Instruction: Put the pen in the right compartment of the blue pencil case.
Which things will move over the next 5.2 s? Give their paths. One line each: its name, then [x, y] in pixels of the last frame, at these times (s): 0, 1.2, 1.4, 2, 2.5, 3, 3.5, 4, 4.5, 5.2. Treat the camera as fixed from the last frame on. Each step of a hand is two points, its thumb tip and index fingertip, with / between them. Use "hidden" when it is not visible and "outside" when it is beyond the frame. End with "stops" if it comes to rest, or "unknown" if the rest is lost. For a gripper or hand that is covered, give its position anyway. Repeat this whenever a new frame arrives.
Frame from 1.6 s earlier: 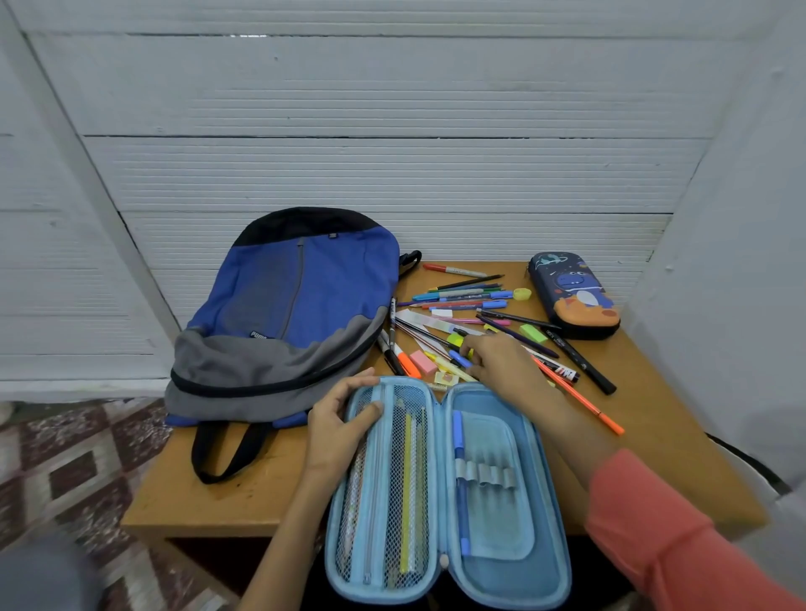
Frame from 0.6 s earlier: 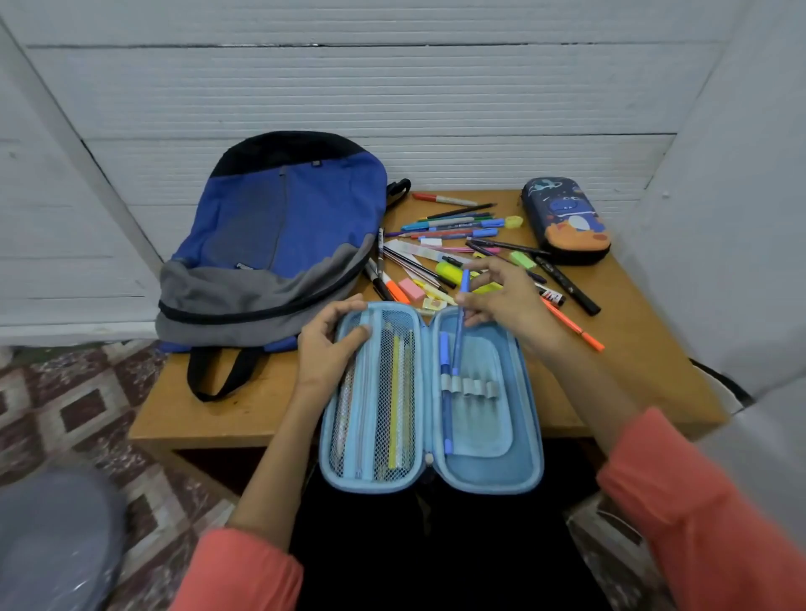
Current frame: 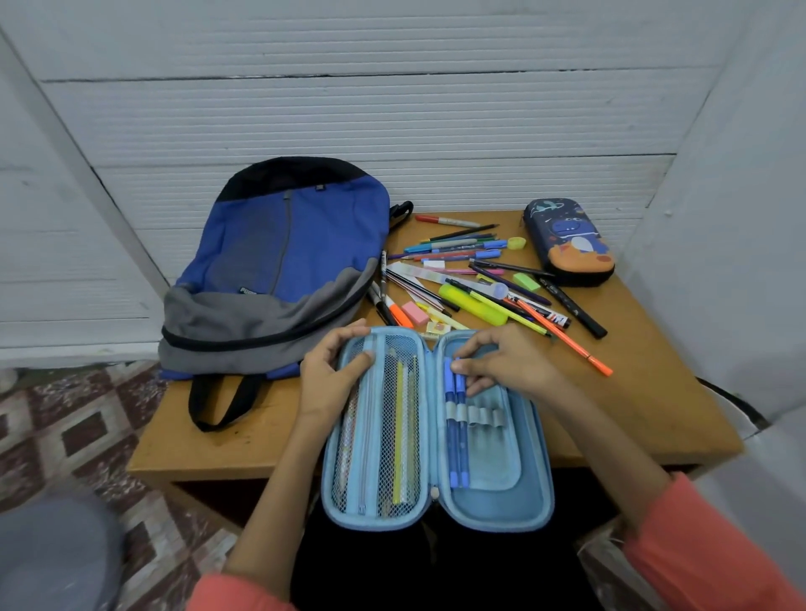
blue ballpoint pen: [461, 256] [461, 256] [468, 252] [485, 301] [474, 358] [473, 417] [475, 425] stops
blue ballpoint pen: [471, 247] [471, 247] [471, 247] [471, 247] [471, 247] [471, 247] [471, 247] [471, 247] [471, 247] [484, 210]
right hand: [454, 369]/[458, 364] [504, 262]/[499, 261] [501, 249]/[498, 246] [490, 262]/[489, 251] [471, 325]/[469, 315] [466, 368]/[463, 356] [467, 364]/[466, 357] [517, 253]/[513, 243] [512, 249]/[501, 239] [517, 208]/[512, 200]

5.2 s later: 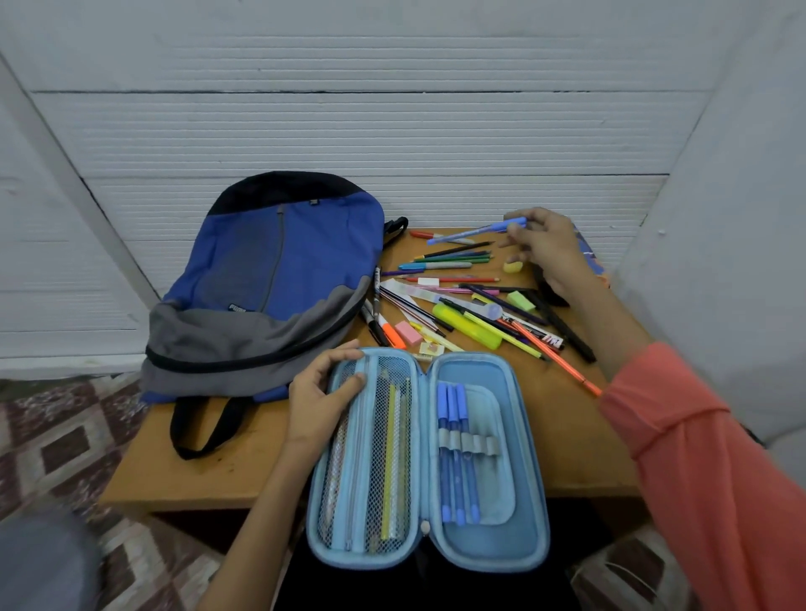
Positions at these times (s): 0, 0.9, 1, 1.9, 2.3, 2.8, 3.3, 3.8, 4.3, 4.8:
blue ballpoint pen: [479, 231] [483, 376] [483, 378] [477, 440] stops
white pen with grey grip: [377, 290] [377, 290] [377, 290] [377, 290] [377, 290] [377, 290] [376, 284] [404, 291] [487, 360] [486, 377]
right hand: [512, 229]/[507, 220] [482, 336]/[489, 330] [482, 335]/[488, 329] [467, 386]/[468, 379] [465, 388]/[467, 382] [462, 365]/[465, 365] [377, 315]/[371, 308] [413, 316]/[412, 309] [488, 403]/[481, 307] [478, 393]/[473, 320]

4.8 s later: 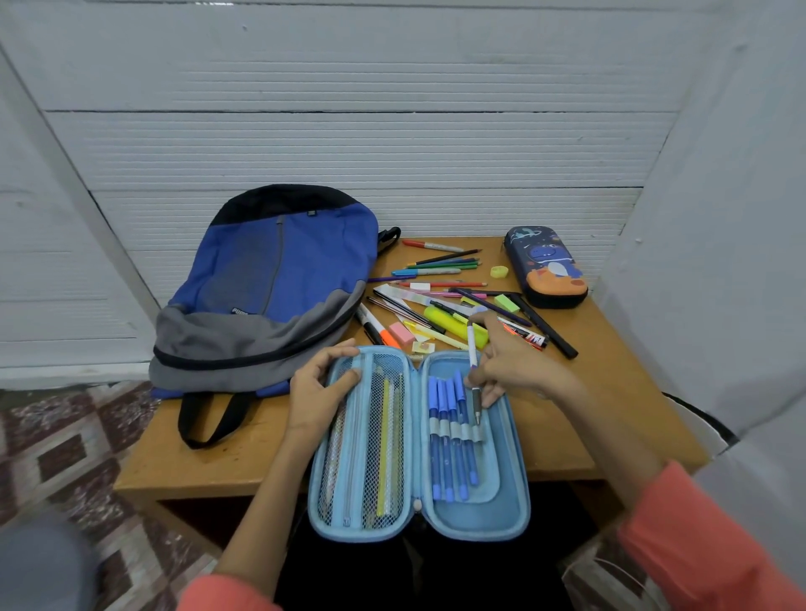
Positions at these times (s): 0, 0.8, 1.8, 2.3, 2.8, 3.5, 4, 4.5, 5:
white pen with grey grip: [474, 372] [474, 400] [478, 427] [478, 439] [479, 442] [479, 442] hidden hidden hidden
clear patterned ruler: [432, 301] [432, 301] [432, 301] [432, 301] [432, 301] [432, 301] [432, 301] [433, 299] [506, 276]
left hand: [359, 373]/[360, 357] [358, 373]/[359, 356] [360, 373]/[359, 356] [359, 373]/[360, 356] [359, 373]/[360, 356] [383, 343]/[386, 354] [407, 358]/[396, 365] [411, 360]/[401, 367] [408, 356]/[408, 361]
right hand: [465, 385]/[461, 319] [466, 352]/[465, 347] [474, 369]/[472, 374] [459, 377]/[459, 373] [452, 373]/[466, 388] [426, 371]/[431, 375] [457, 328]/[457, 329] [477, 311]/[479, 308] [556, 224]/[546, 220]

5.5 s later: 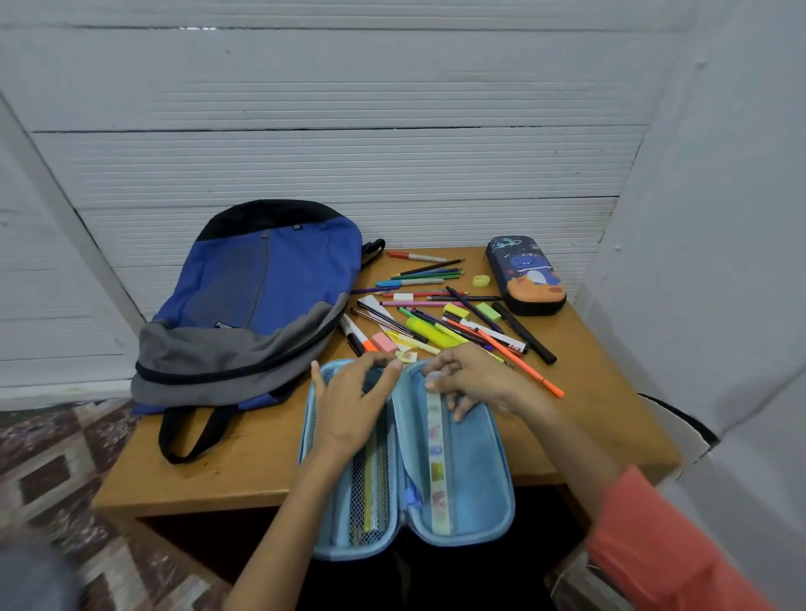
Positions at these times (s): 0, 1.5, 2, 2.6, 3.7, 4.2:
orange felt-tip pen: [520, 364] [497, 348] [491, 337] [426, 466] stops
yellow felt-tip pen: [470, 343] [470, 343] [470, 343] [455, 336] [437, 429] [438, 461]
right hand: [425, 386]/[423, 377] [511, 366]/[513, 361] [494, 305]/[511, 289] [472, 341]/[473, 337] [424, 378]/[430, 370] [415, 405]/[423, 399]

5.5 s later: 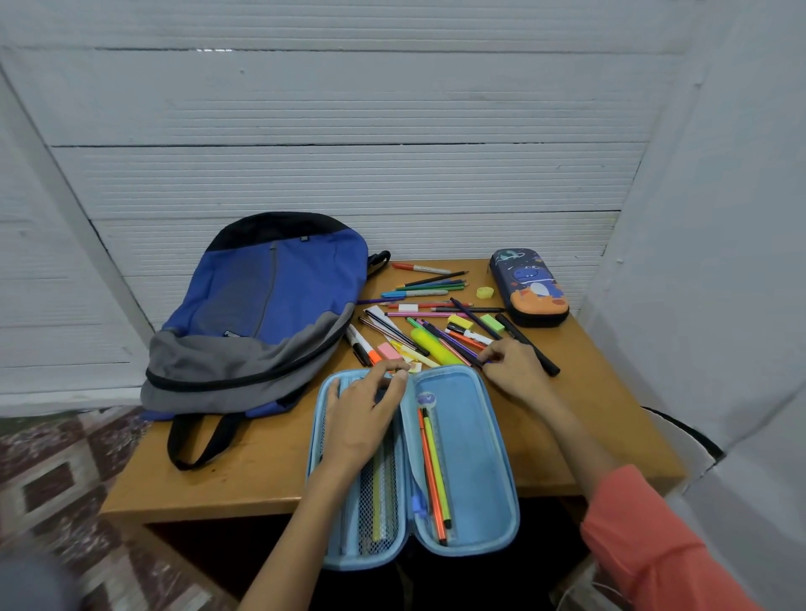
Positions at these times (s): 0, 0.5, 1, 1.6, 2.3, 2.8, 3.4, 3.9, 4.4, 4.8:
purple felt-tip pen: [455, 344] [491, 315] [451, 359] [431, 470] [430, 469] [430, 469] [430, 469] [430, 469] [438, 459] [462, 468]
pink felt-tip pen: [465, 349] [465, 349] [465, 349] [465, 349] [466, 345] [458, 344] [475, 329] [446, 476] stops
right hand: [484, 365]/[476, 360] [510, 298]/[516, 286] [476, 314]/[473, 307] [420, 389]/[422, 395] [477, 361]/[479, 357] [481, 359]/[487, 361] [495, 298]/[507, 275] [419, 405]/[428, 407] [431, 391]/[435, 398] [426, 402]/[437, 403]

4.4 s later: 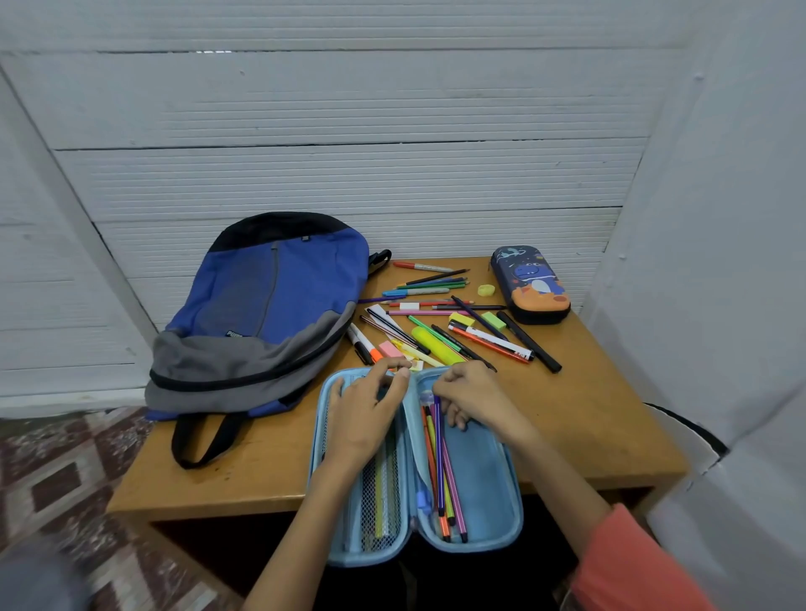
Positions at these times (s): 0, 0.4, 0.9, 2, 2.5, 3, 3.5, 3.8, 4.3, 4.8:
purple felt-tip pen: [440, 456] [464, 465] [454, 472] stops
black striped felt-tip pen: [398, 330] [398, 330] [398, 330] [398, 330] [398, 330] [401, 337] [465, 343] [460, 444] [461, 475] [461, 472]
right hand: [433, 389]/[437, 396] [427, 400]/[439, 400] [436, 405]/[436, 403] [436, 404]/[425, 403] [433, 334]/[427, 336] [427, 343]/[433, 347] [471, 289]/[478, 278] [446, 389]/[452, 378] [435, 406]/[440, 406] [432, 346]/[431, 344]

